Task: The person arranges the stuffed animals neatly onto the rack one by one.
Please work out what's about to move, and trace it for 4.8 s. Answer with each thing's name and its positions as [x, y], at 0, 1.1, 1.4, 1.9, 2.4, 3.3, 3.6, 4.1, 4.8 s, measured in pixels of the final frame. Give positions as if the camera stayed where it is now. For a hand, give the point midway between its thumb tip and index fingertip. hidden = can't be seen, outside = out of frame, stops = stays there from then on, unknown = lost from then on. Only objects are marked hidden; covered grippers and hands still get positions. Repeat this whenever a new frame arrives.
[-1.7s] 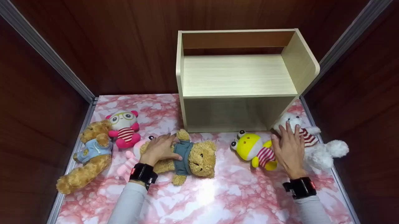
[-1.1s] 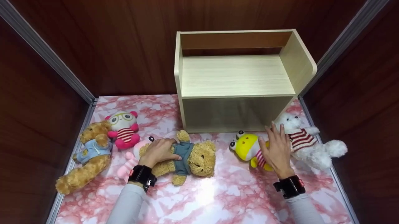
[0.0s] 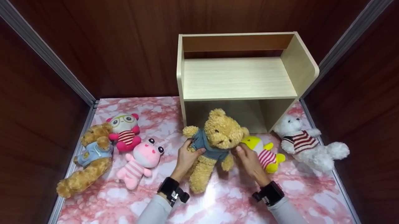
tan teddy bear in dark teal shirt: [211, 147] [219, 132] [221, 129] [222, 128] [237, 119] [247, 113] stops
left hand: [204, 142] [210, 133] [212, 130] [214, 130] [215, 135] [202, 150] stops
right hand: [240, 144] [237, 127] [231, 129] [234, 126] [244, 118] [257, 102] [259, 102] [257, 104] [257, 106]

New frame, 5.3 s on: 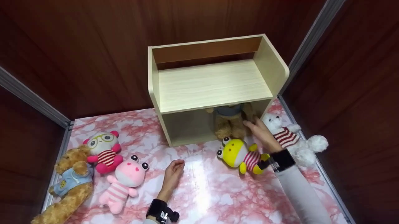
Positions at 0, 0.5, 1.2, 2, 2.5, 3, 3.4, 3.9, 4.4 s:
white teddy bear in striped sweater: [287, 138] [287, 138] [284, 141] [283, 143] [286, 145] [297, 135] [305, 134] [296, 131] [260, 137]
left hand: [186, 161] [185, 160] [185, 159] [186, 159] [186, 159] [187, 159] [189, 158] [195, 151] [212, 149]
right hand: [251, 115] [284, 119] [289, 134] [286, 139] [290, 139] [306, 133] [314, 126] [307, 122] [272, 127]

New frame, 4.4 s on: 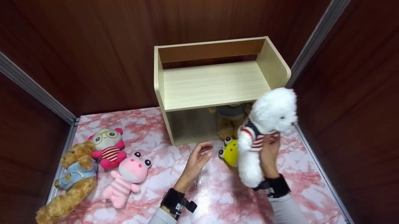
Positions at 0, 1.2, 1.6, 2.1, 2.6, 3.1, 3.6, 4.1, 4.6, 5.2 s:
white teddy bear in striped sweater: [261, 135] [208, 146] [204, 148] [205, 148] [204, 136] [203, 124] [205, 120] stops
left hand: [214, 147] [214, 150] [209, 153] [207, 153] [194, 149] [190, 155] [192, 158] [193, 158] [192, 159] [185, 153]
right hand: [273, 127] [217, 143] [214, 152] [213, 150] [214, 135] [212, 122] [215, 116] [219, 116] [218, 117] [233, 118]

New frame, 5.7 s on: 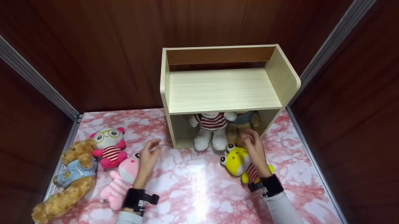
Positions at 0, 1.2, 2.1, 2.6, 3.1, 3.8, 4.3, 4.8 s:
brown teddy bear in light blue hoodie: [75, 175] [75, 175] [78, 175] [81, 177] [74, 174] [103, 160] [144, 161] [182, 165]
left hand: [163, 142] [87, 143] [78, 167] [85, 166] [79, 164] [108, 149] [153, 151] [188, 155]
right hand: [248, 130] [252, 132] [245, 132] [244, 134] [247, 133] [246, 132] [235, 137] [218, 141]

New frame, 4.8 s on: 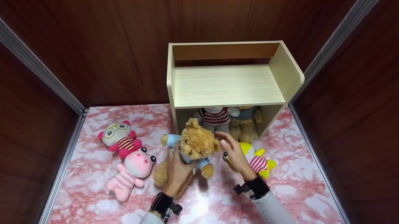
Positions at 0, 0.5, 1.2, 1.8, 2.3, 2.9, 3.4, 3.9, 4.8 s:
white teddy bear in striped sweater: [215, 118] [215, 118] [215, 118] [215, 118] [215, 118] [215, 118] [218, 117] [225, 118] [226, 118]
brown teddy bear in light blue hoodie: [187, 157] [194, 155] [198, 156] [203, 156] [199, 159] [183, 157] [187, 155] [196, 138] [199, 124]
left hand: [193, 148] [199, 147] [202, 148] [191, 150] [200, 157] [184, 155] [189, 155] [198, 139] [198, 121]
right hand: [222, 135] [216, 136] [216, 132] [221, 126] [213, 128] [217, 124] [209, 127] [218, 133] [215, 128]

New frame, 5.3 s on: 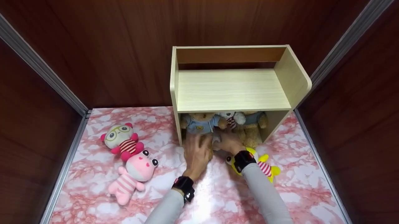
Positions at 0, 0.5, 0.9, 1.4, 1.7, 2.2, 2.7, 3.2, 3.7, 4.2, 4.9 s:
white teddy bear in striped sweater: [230, 122] [229, 122] [224, 122] [224, 123] [224, 122] [224, 123] stops
left hand: [212, 138] [215, 134] [212, 129] [212, 126] [214, 131] [212, 141] [209, 146] [204, 148] [198, 149] [192, 151] [190, 153]
right hand: [217, 133] [217, 132] [217, 132] [216, 132] [216, 132] [217, 132] [221, 135] [233, 139] [255, 144] [266, 150] [262, 159]

